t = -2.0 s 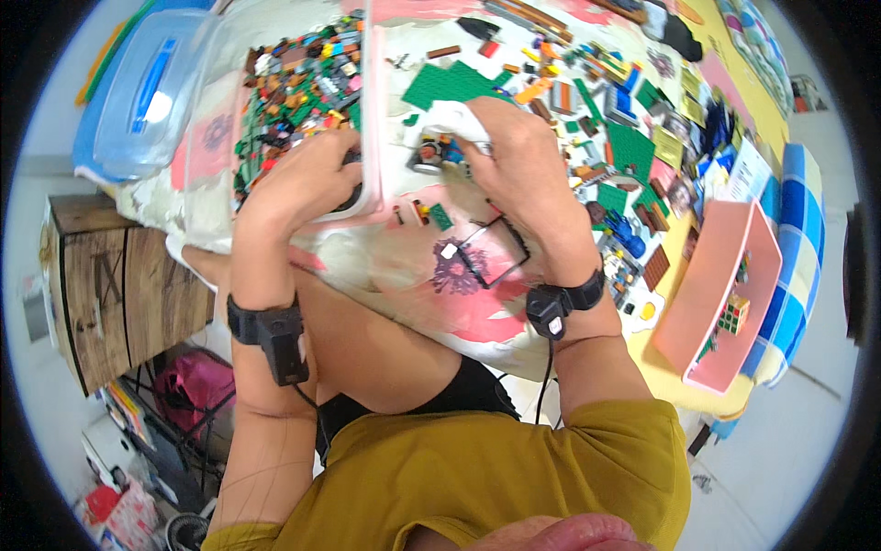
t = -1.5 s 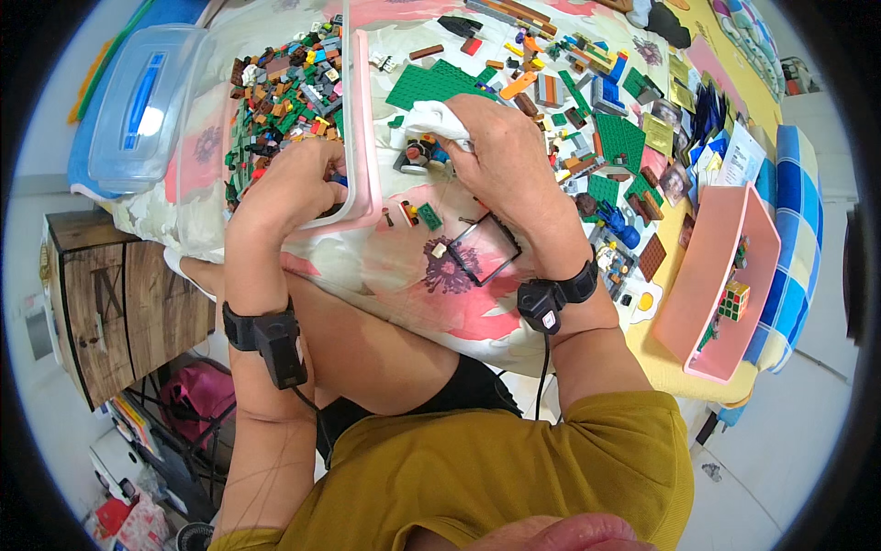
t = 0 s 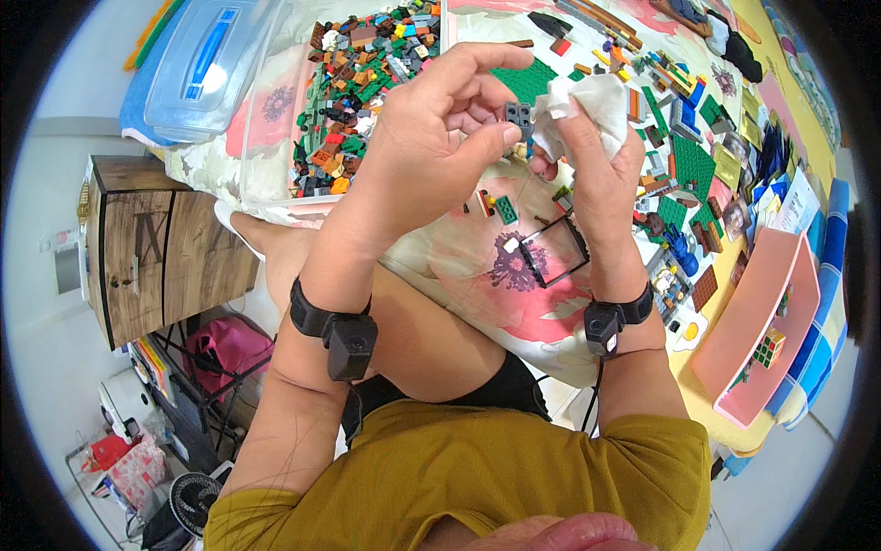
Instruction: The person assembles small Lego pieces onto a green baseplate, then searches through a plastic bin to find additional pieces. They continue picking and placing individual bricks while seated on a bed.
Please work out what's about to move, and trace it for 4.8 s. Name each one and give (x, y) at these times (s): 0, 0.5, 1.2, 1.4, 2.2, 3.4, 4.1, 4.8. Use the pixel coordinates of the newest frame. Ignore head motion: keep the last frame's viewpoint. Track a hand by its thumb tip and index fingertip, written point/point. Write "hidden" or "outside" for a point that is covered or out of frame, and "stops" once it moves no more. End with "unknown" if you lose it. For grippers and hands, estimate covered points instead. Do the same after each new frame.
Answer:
white wipe: (589, 107) (589, 110) (551, 108) (523, 152) (594, 88) (212, 76) (290, 35) (344, 32)
left hand: (503, 133)/(519, 62) (514, 125)/(524, 71) (505, 115)/(512, 93) (453, 78)/(461, 67) (592, 131)/(547, 50) (209, 93)/(231, 81) (284, 57)/(300, 41) (325, 39)/(356, 56)
right hand: (553, 110)/(541, 106) (558, 105)/(535, 113) (527, 136)/(523, 111) (536, 170)/(532, 150) (648, 96)/(589, 83) (434, 12)/(448, 5) outside (349, 57)/(337, 33)

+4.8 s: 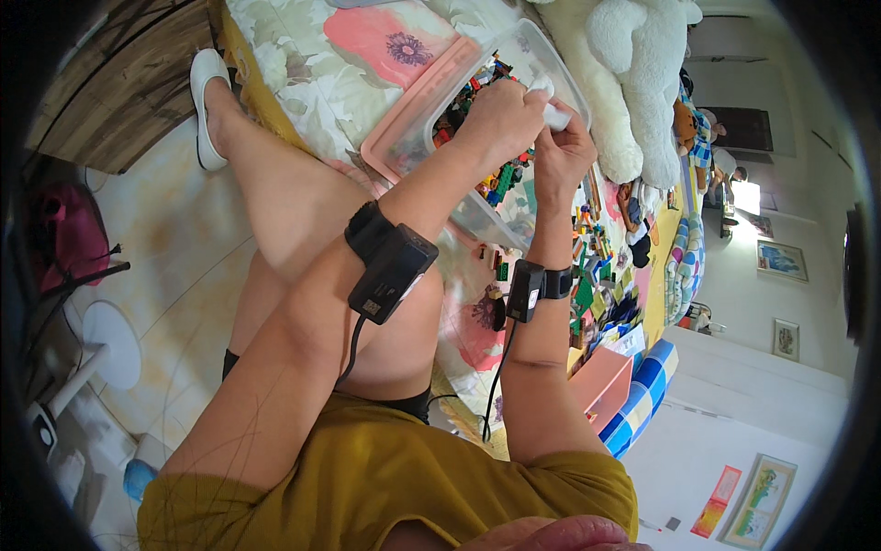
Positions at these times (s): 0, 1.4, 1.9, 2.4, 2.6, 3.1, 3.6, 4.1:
white wipe: (551, 109) (511, 100) (516, 91) (516, 101) (516, 101) (518, 97) (540, 109) (530, 125)
left hand: (546, 102)/(525, 116) (521, 78)/(518, 79) (519, 71)/(518, 74) (521, 76)/(515, 91) (522, 79)/(514, 96) (520, 79)/(512, 94) (547, 127)/(522, 121) (550, 107)/(542, 118)
right hand: (529, 117)/(540, 98) (602, 186)/(602, 186) (602, 151)/(603, 150) (536, 147)/(537, 137) (535, 147)/(539, 140) (532, 143)/(539, 135) (543, 136)/(545, 130) (547, 140)/(558, 134)

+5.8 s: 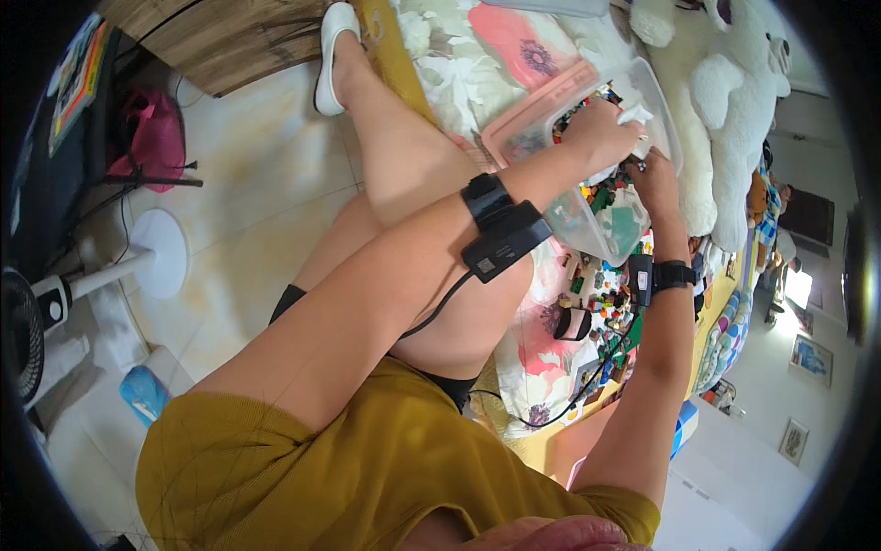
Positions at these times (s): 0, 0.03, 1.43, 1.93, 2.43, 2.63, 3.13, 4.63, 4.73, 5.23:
white wipe: (636, 120) (637, 121) (582, 112) (610, 106) (654, 134) (654, 136) (637, 115) (629, 133) stops
left hand: (633, 127)/(621, 130) (633, 127)/(620, 131) (616, 98)/(603, 85) (634, 66)/(636, 82) (684, 107)/(688, 124) (672, 113)/(680, 129) (653, 89)/(657, 99) (635, 110)/(643, 116) (642, 124)/(647, 133) (642, 123)/(643, 138)
right hand: (634, 169)/(635, 162) (634, 169)/(636, 164) (643, 279)/(641, 277) (566, 355)/(567, 355) (561, 346)/(562, 345) (560, 342)/(561, 342) (562, 341)/(562, 340) (644, 172)/(646, 166) (639, 173)/(642, 166) (664, 159)/(664, 154)

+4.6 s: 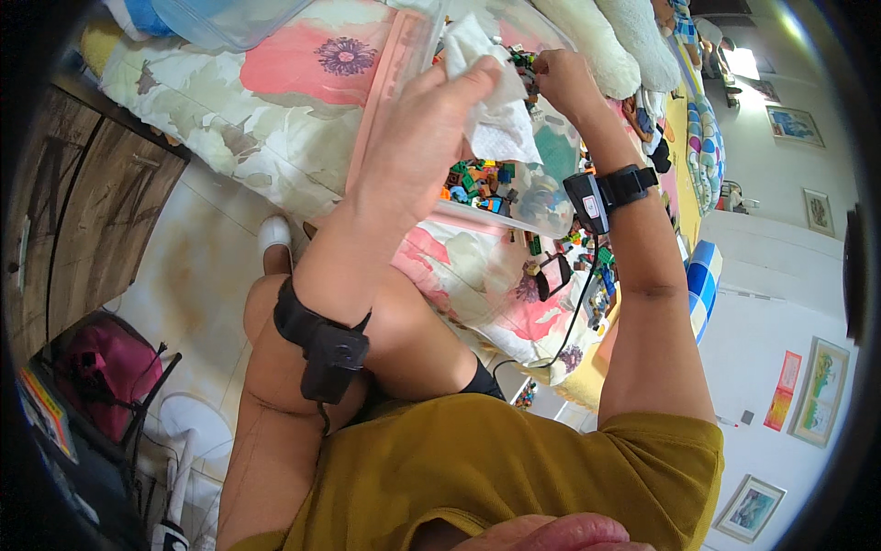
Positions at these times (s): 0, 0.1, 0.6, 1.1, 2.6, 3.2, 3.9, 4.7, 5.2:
white wipe: (494, 96) (497, 98) (497, 98) (549, 117) (515, 95) (476, 104) (518, 92) (482, 22) (507, 52)
left hand: (485, 66)/(501, 58) (505, 75)/(516, 75) (503, 75)/(515, 82) (571, 127)/(537, 124) (551, 82)/(519, 56) outside outside outside/(491, 2) (543, 45)/(517, 43)
right hand: (538, 77)/(537, 68) (533, 80)/(532, 71) (553, 59)/(550, 52) (532, 156)/(548, 122) (603, 136)/(604, 122) (535, 149)/(535, 135) (419, 164)/(425, 165) (438, 170)/(433, 168) (551, 115)/(553, 100)

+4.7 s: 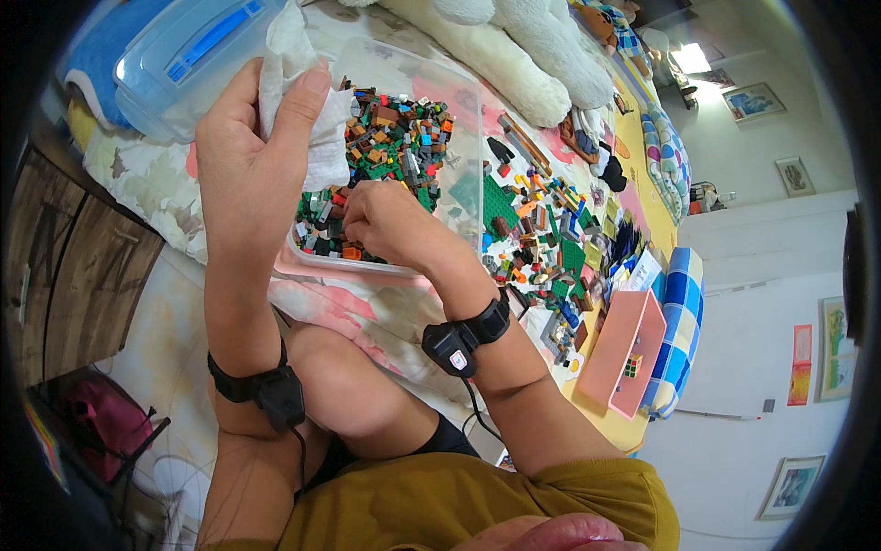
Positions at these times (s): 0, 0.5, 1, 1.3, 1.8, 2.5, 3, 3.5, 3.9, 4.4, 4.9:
white wipe: (306, 96) (352, 111) (446, 150) (441, 127) (423, 147) (366, 171) (357, 175) (364, 142) (352, 132) (348, 142) (365, 102)
left hand: (317, 69)/(316, 75) (375, 95)/(368, 100) (455, 156)/(435, 149) (464, 147)/(455, 154) (434, 151)/(417, 161) (386, 115)/(360, 87) (374, 78)/(381, 77) (341, 82)/(343, 58) (332, 85)/(346, 44) (315, 92)/(345, 71) (350, 91)/(341, 87)
right hand: (355, 232)/(353, 231) (422, 156)/(421, 141) (449, 177)/(469, 142) (439, 180)/(447, 160) (440, 174)/(448, 152) (505, 157)/(523, 151) (401, 217)/(393, 196) (372, 228)/(365, 201) (366, 226)/(365, 213) (368, 227)/(368, 217) (380, 168)/(377, 157)

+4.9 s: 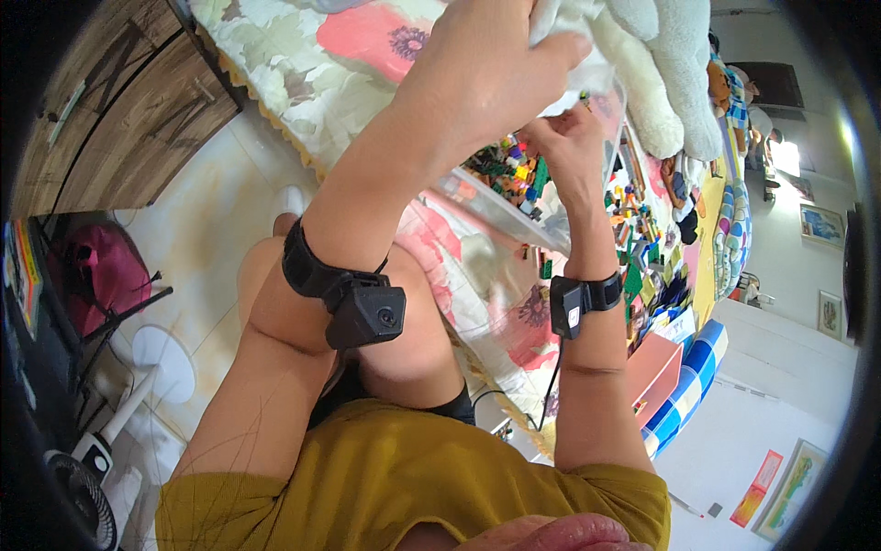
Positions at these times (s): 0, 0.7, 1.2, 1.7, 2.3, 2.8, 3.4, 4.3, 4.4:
white wipe: (575, 55) (553, 94) (531, 97) (537, 84) (548, 99) (545, 96) (536, 122) (523, 99) (524, 102)
small yellow Lego piece: hidden hidden hidden hidden hidden (592, 105) (558, 104) hidden hidden
left hand: (573, 38)/(552, 30) (575, 80)/(564, 84) (548, 74)/(536, 81) (532, 33)/(538, 23) (543, 45)/(540, 35) (559, 64)/(547, 74) (565, 67)/(567, 85) (554, 60)/(547, 55) (557, 60)/(548, 50)
right hand: (527, 119)/(525, 109) (576, 112)/(578, 93) (668, 160)/(665, 159) (597, 134)/(595, 122) (529, 175)/(526, 162) (588, 108)/(594, 113) (565, 107)/(567, 98) (605, 143)/(607, 133) (567, 164)/(565, 155)

